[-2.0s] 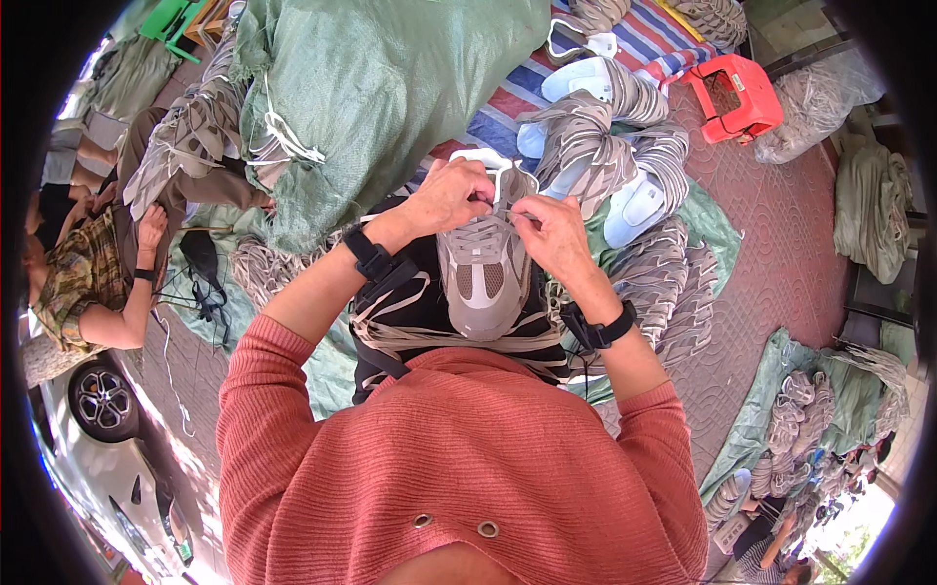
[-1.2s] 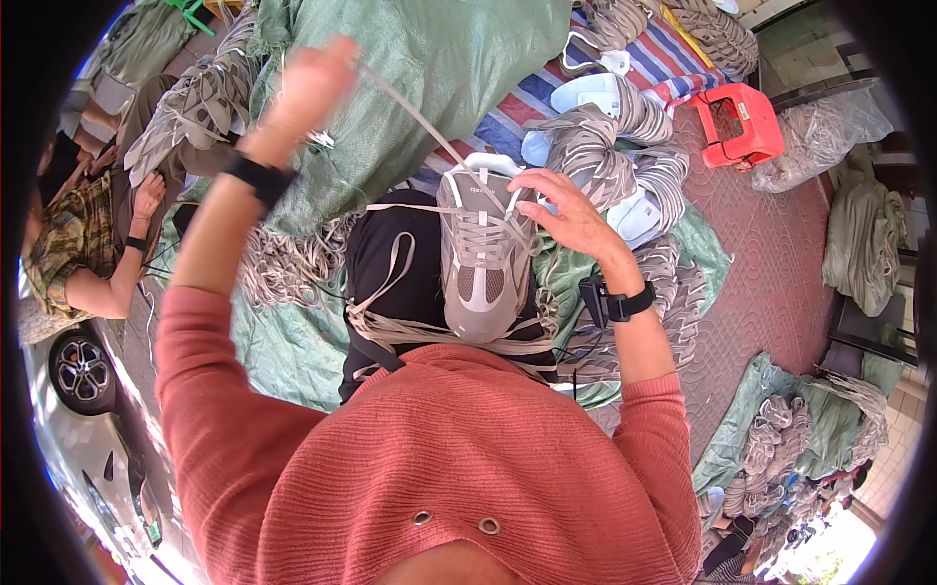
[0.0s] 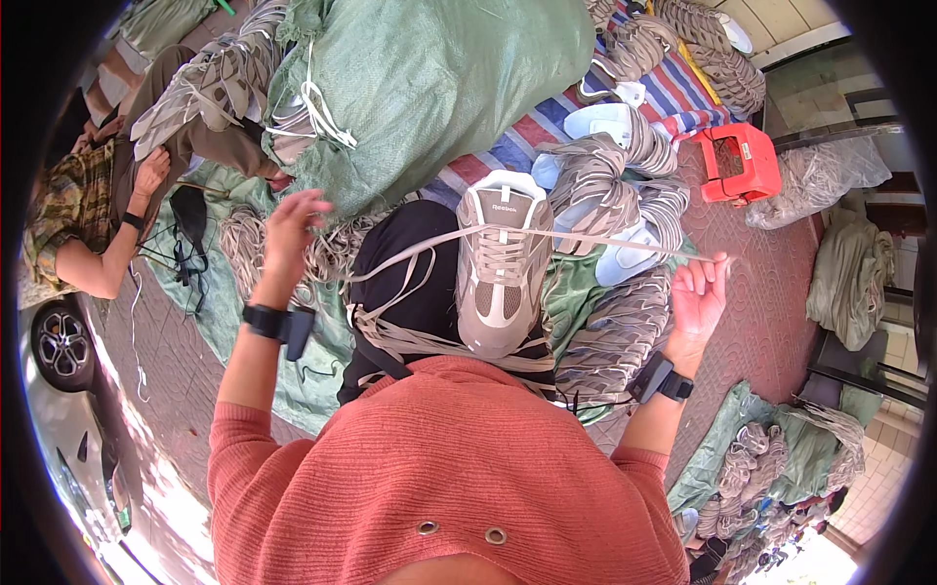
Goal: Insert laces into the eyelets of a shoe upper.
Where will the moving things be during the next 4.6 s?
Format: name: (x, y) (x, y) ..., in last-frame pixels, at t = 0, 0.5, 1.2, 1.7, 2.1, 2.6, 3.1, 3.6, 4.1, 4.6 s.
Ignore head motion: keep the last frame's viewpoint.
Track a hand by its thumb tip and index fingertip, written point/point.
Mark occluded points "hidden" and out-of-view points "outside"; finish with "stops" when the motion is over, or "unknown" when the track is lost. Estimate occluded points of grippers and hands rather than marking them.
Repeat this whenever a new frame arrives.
flat beige shoelace: (502, 241) (496, 243) (493, 249) (497, 238) (495, 241) (496, 242) (496, 247) (497, 255) (483, 240) (456, 191)
left hand: (310, 202)/(318, 196) (456, 221)/(451, 224) (466, 230)/(459, 220) (458, 209)/(458, 201) (484, 209)/(486, 201) (385, 154)/(390, 162) (488, 202)/(484, 194) (510, 226)/(513, 219) (284, 42)/(280, 47) (278, 42)/(276, 54)
right hand: (726, 264)/(718, 253) (627, 193)/(618, 187) (489, 219)/(483, 211) (667, 187)/(659, 183) (641, 215)/(629, 216) (541, 230)/(536, 235) (533, 234)/(529, 244) (533, 227)/(533, 241) (533, 212)/(527, 196) (448, 216)/(453, 205)

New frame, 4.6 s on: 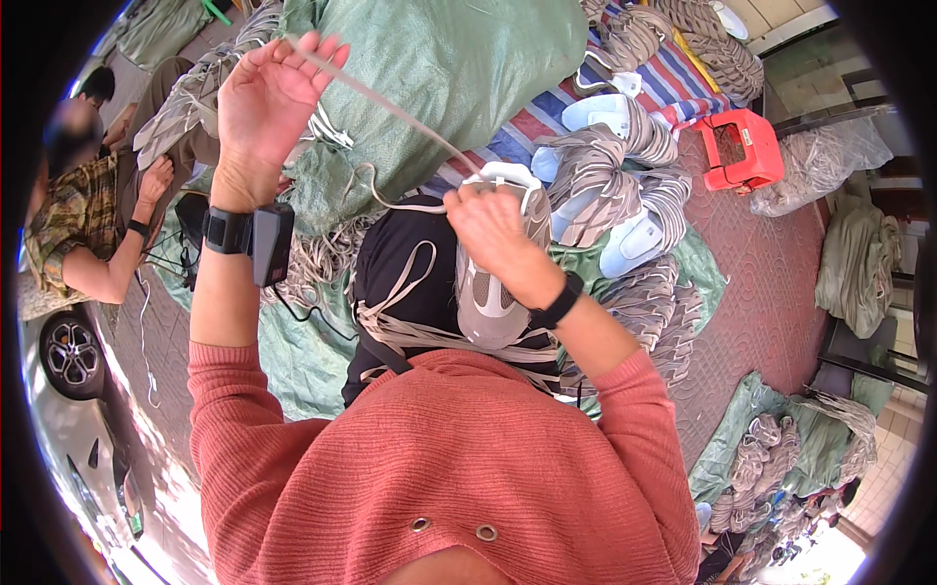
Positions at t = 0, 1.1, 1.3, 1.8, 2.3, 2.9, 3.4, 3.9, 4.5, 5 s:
flat beige shoelace: (454, 183) (498, 237) (494, 243) (491, 239) (496, 233) (498, 237) (497, 230) (497, 245) (495, 237) (495, 233)
left hand: (277, 46)/(276, 57) (453, 206)/(451, 207) (461, 206)/(461, 207) (457, 205)/(449, 207) (451, 245)/(452, 208) (501, 197)/(499, 185) (323, 106)/(288, 108) (507, 213)/(515, 203) (480, 180)/(474, 172) (388, 186)/(375, 167)
right hand: (448, 210)/(453, 199) (536, 172)/(528, 171) (487, 195)/(483, 193) (483, 207)/(480, 198) (516, 190)/(514, 190) (570, 206)/(563, 217) (542, 213)/(540, 226) (534, 219)/(537, 235) (532, 219)/(540, 239) (538, 172)/(537, 179)

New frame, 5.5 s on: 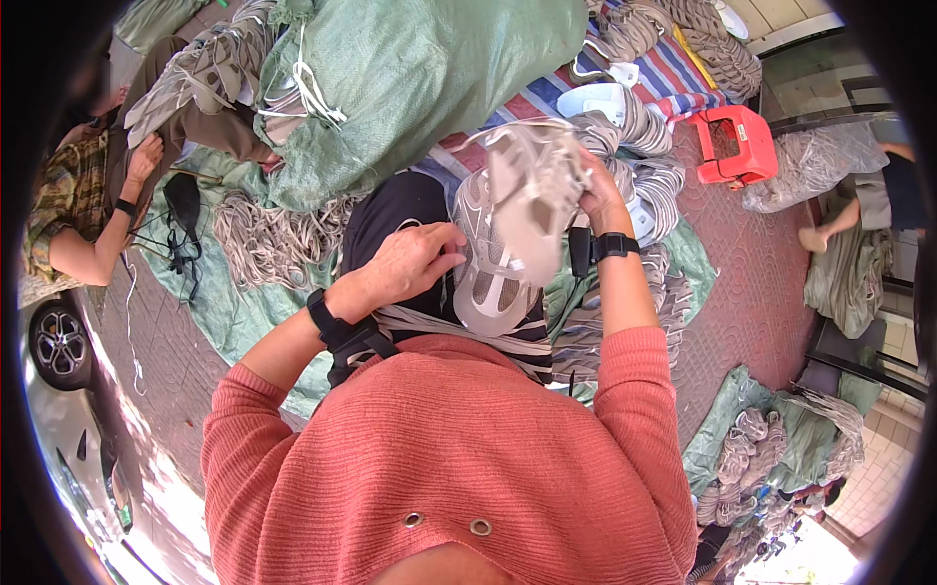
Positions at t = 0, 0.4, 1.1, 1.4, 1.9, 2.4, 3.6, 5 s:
grey-beige sneaker upper: (533, 197) (605, 193) (759, 351) (747, 368) (560, 231) (468, 281) hidden hidden
grey-beige sneaker upper: (488, 271) (514, 252) (502, 226) (450, 76) (385, 50) (490, 200) (491, 232) (496, 231)
flat beige shoelace: (553, 173) (635, 165) (613, 189) (601, 201) (579, 225) hidden hidden hidden
left hand: (457, 261)/(458, 247) (476, 245)/(479, 219) (515, 181)/(495, 144) (395, 62)/(359, 64) (334, 31)/(367, 42) (472, 132)/(448, 118) (432, 280)/(434, 263) (453, 279)/(458, 272)
right hand: (565, 148)/(555, 135) (634, 160)/(620, 148) (784, 255)/(787, 223) (768, 266)/(767, 236) (615, 154)/(606, 132) (524, 185)/(512, 179) (493, 131)/(485, 124) (503, 336)/(507, 323)

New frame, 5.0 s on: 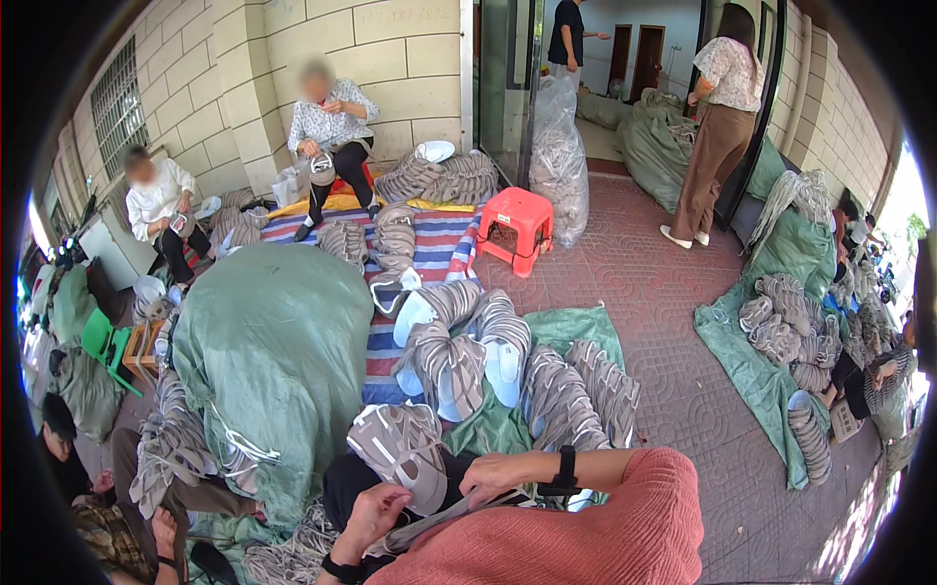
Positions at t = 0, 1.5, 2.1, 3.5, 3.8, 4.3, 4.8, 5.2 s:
flat beige shoelace: (436, 518) (514, 502) (403, 426) (403, 425) (399, 443) (408, 458) (416, 444) (424, 458)
left hand: (406, 501)/(406, 494) (427, 520)/(427, 520) (351, 459)/(353, 465) (345, 456)/(347, 463) (362, 465)/(363, 466) (382, 468)/(375, 460) (425, 457)/(360, 429) (408, 472)/(361, 439)
right hand: (476, 507)/(473, 498) (606, 452)/(610, 440) (457, 389)/(457, 404) (465, 389)/(478, 395) (449, 391)/(453, 378) (426, 435)/(427, 433) (415, 439)/(413, 434) (440, 461)/(441, 461)

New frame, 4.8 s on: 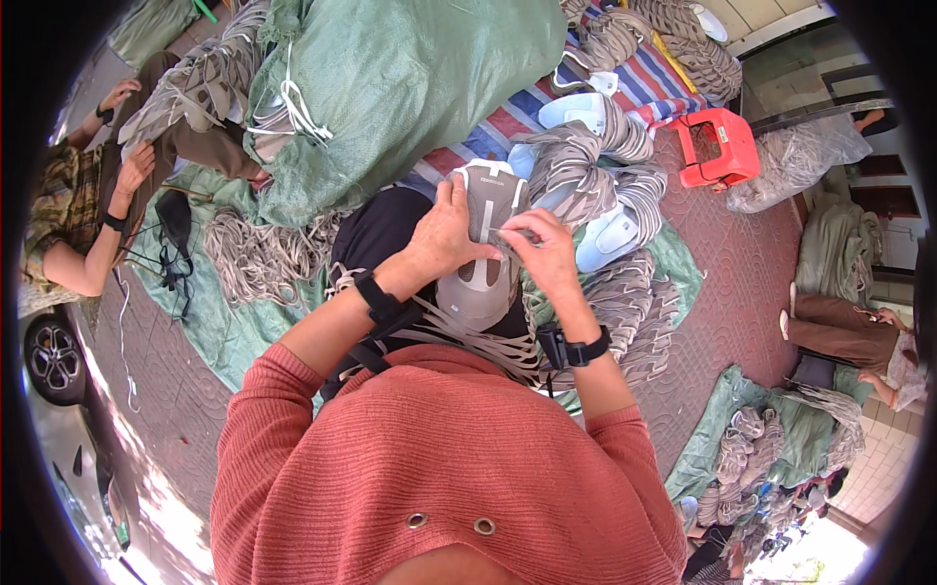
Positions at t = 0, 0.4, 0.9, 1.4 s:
flat beige shoelace: (501, 241) (495, 261) (480, 251) (473, 250)
left hand: (494, 258)/(452, 173) (465, 259)/(445, 185) (461, 240)/(441, 185) (458, 237)/(438, 183)
right hand: (505, 236)/(508, 229) (508, 279)/(508, 279) (496, 248)/(497, 248) (482, 246)/(484, 241)

